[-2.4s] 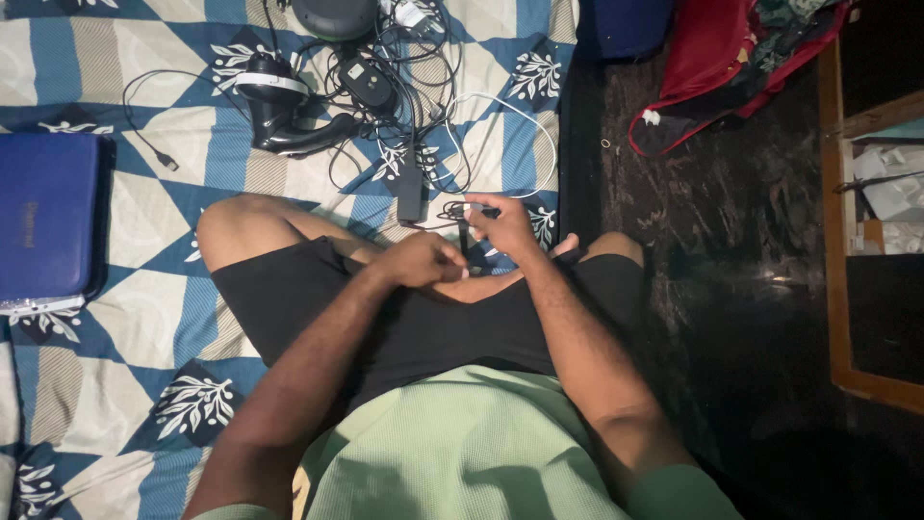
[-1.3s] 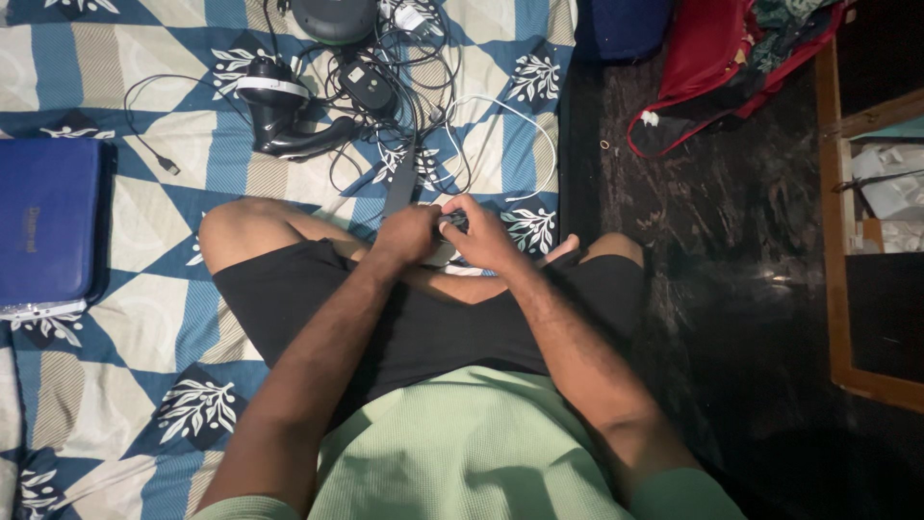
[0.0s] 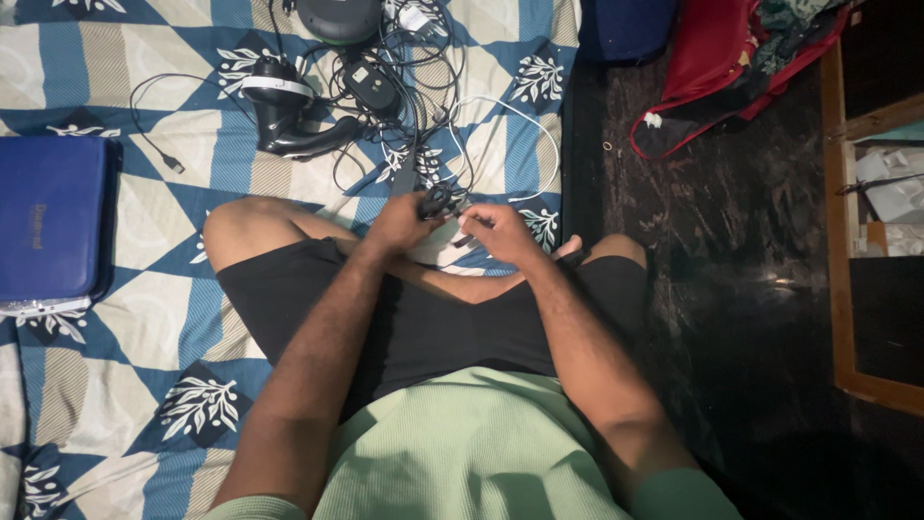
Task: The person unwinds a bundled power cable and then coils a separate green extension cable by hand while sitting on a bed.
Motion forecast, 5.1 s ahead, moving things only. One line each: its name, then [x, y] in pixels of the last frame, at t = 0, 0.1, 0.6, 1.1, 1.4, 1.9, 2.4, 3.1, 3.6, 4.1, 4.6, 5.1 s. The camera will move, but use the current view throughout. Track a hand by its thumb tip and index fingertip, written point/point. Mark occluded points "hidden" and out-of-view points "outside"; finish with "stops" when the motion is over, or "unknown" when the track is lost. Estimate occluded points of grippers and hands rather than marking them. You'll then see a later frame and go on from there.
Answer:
black power adapter with cable: [406, 181] [406, 180] [402, 187] [401, 195] [393, 192] [401, 183] [406, 183] [409, 195] stops
left hand: [443, 222]/[433, 205] [442, 223]/[431, 209] [444, 240]/[442, 225] [442, 258]/[440, 249] [436, 234]/[434, 233] [427, 207]/[427, 192] [443, 222]/[440, 212] [444, 254]/[453, 242] [436, 265]/[451, 251] [445, 266]/[442, 257] stops
right hand: [460, 222]/[460, 227] [458, 223]/[460, 222] [465, 222]/[450, 212] [464, 215]/[456, 207] [446, 225]/[442, 217] [433, 253]/[437, 236] [462, 233]/[460, 221] [471, 236]/[461, 224] [468, 235]/[465, 226] [466, 240]/[460, 233] [460, 247]/[455, 238] [470, 232]/[472, 221]

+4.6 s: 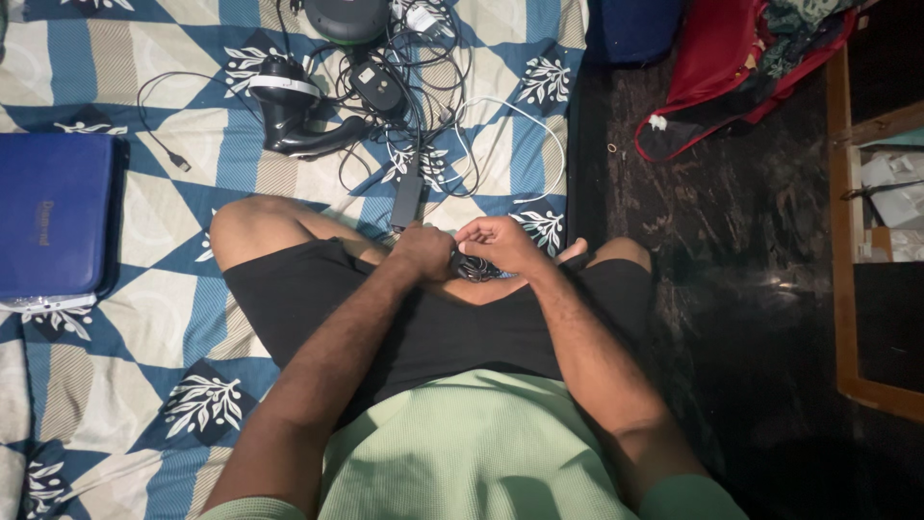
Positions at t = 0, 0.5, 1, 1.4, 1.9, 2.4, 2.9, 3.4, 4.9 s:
black power adapter with cable: [407, 201] [407, 201] [404, 200] [398, 200] [408, 192] [427, 205] [446, 202] [460, 194] [462, 200]
left hand: [452, 269]/[441, 257] [448, 267]/[443, 260] [445, 261]/[439, 254] [445, 264]/[437, 255] [432, 207]/[415, 188] [402, 177]/[411, 194] [406, 186]/[421, 185] [433, 218]/[449, 169] [462, 225]/[460, 187]
right hand: [461, 248]/[456, 239] [471, 233]/[473, 221] [458, 240]/[468, 234] [454, 256]/[448, 242] [470, 231]/[471, 197] [455, 247]/[459, 216] [446, 242]/[462, 231] [461, 225]/[473, 221] [483, 214]/[488, 204]

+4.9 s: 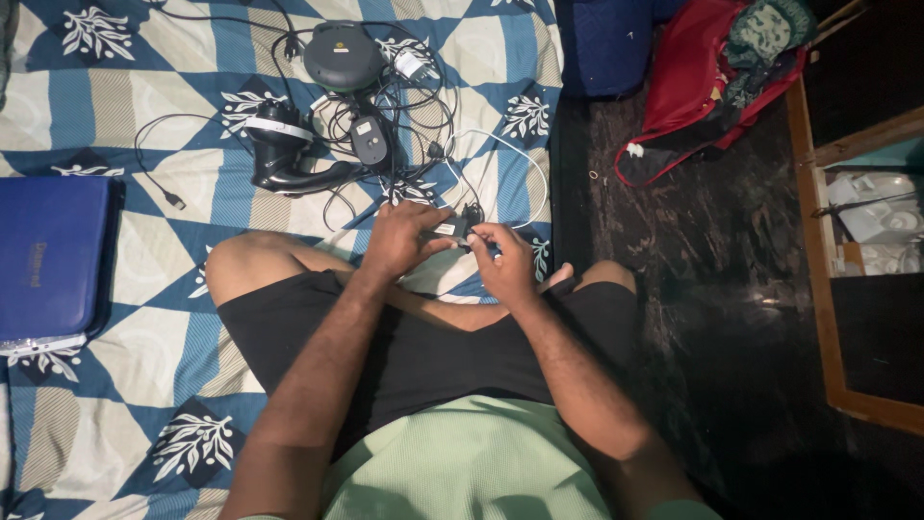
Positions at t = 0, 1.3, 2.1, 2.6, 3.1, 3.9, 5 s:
black power adapter with cable: [450, 225] [481, 217] [482, 215] [508, 209] [566, 210] [519, 202] [469, 222]
black wired computer mouse: [370, 140] [370, 140] [370, 140] [370, 140] [370, 140] [375, 202] [370, 205]
left hand: [452, 249]/[448, 213] [407, 216]/[390, 164] [442, 229]/[461, 232] [472, 299]/[470, 253] [457, 257]/[447, 256] [397, 219]/[348, 196] [423, 208]/[405, 203]
right hand: [471, 238]/[475, 228] [495, 231]/[492, 219] [502, 217]/[460, 232] [527, 220]/[497, 238] [582, 213]/[548, 221] [541, 209]/[517, 225] [475, 234]/[475, 252]

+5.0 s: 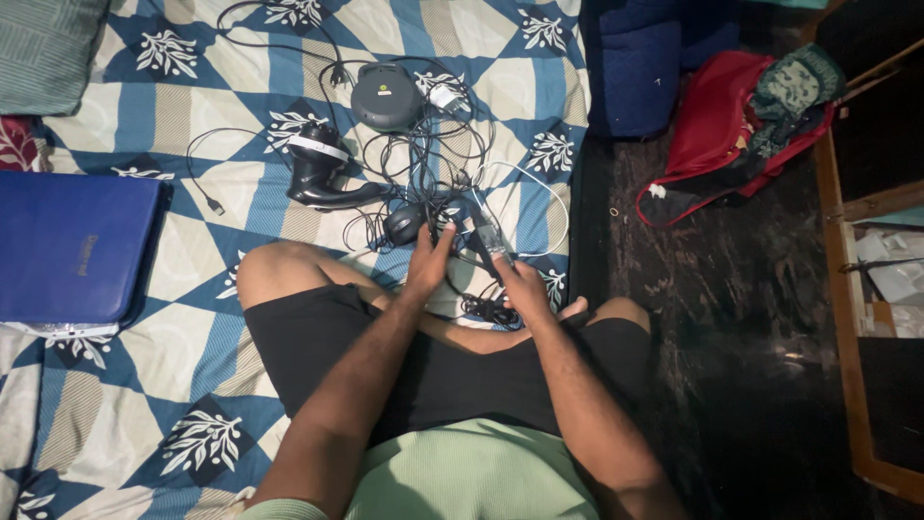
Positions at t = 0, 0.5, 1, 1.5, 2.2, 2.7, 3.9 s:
black power adapter with cable: [492, 244] [460, 270] [437, 245] [425, 242] [473, 285] [456, 270] [166, 328]
left hand: [449, 228]/[432, 223] [471, 252]/[458, 249] [434, 219]/[434, 220] [412, 207]/[416, 212] [487, 262]/[492, 251] [469, 243]/[465, 237] [201, 320]/[125, 312]
right hand: [498, 256]/[495, 274] [464, 287]/[466, 278] [472, 324]/[486, 271] [472, 279]/[464, 286] [526, 249]/[489, 248] [521, 250]/[493, 233] [473, 273]/[472, 262]

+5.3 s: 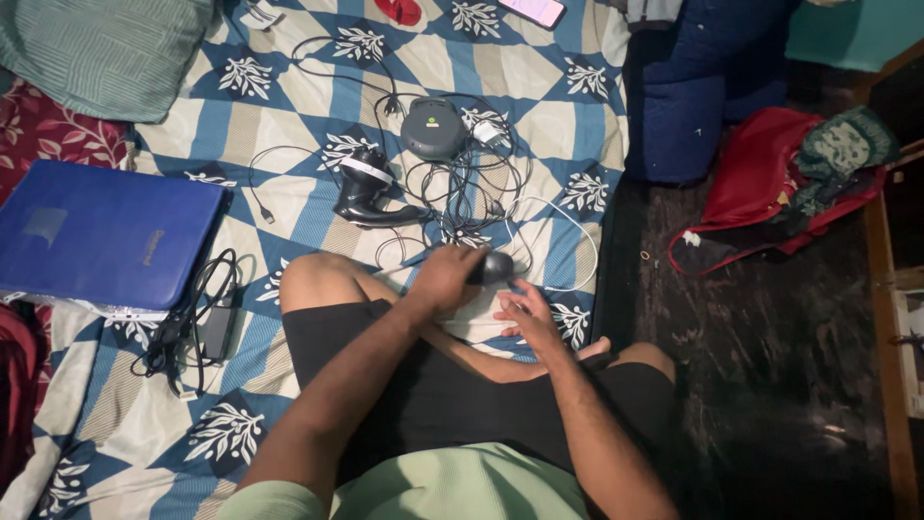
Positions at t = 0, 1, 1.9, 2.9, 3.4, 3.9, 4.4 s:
black wired computer mouse: [491, 267] [613, 284] [506, 304] [776, 321] [571, 277] [550, 266] [512, 320]
left hand: [474, 292]/[484, 247] [473, 258]/[473, 253] [493, 282]/[504, 264] [440, 245]/[449, 233] [495, 278]/[498, 234] [516, 305]/[519, 299] [503, 290]/[502, 287]
right hand: [508, 301]/[515, 283] [634, 282]/[600, 274] [506, 312]/[507, 291] [793, 342]/[762, 312] [606, 280]/[577, 269] [554, 278]/[561, 262] [524, 317]/[517, 302]

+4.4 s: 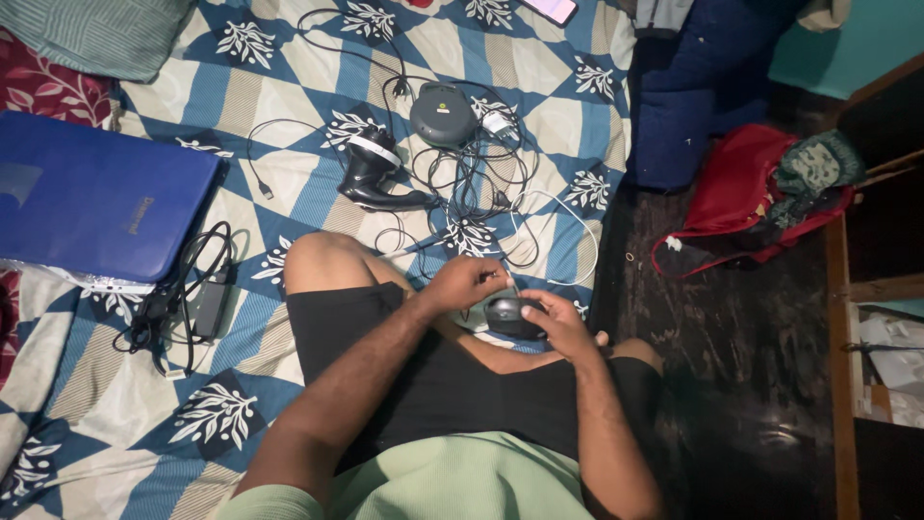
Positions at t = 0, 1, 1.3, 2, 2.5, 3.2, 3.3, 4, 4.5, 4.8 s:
black wired computer mouse: [514, 315] [546, 294] [523, 332] [561, 303] [552, 290] [548, 295] [541, 308] [611, 312] [586, 286] [552, 294]
left hand: [509, 284]/[507, 281] [505, 296]/[510, 288] [508, 284]/[513, 276] [509, 272]/[511, 267] [504, 297]/[509, 292] [525, 304]/[522, 297] [524, 299]/[519, 289] [519, 295]/[518, 294] [541, 336]/[533, 334] [538, 326]/[527, 321]
right hand: [524, 312]/[517, 296] [538, 299]/[555, 280] [532, 329]/[523, 308] [585, 287]/[557, 279] [572, 280]/[557, 273] [538, 292]/[550, 275] [530, 308]/[530, 292] [635, 298]/[602, 289] [608, 279]/[598, 270] [540, 291]/[560, 274]

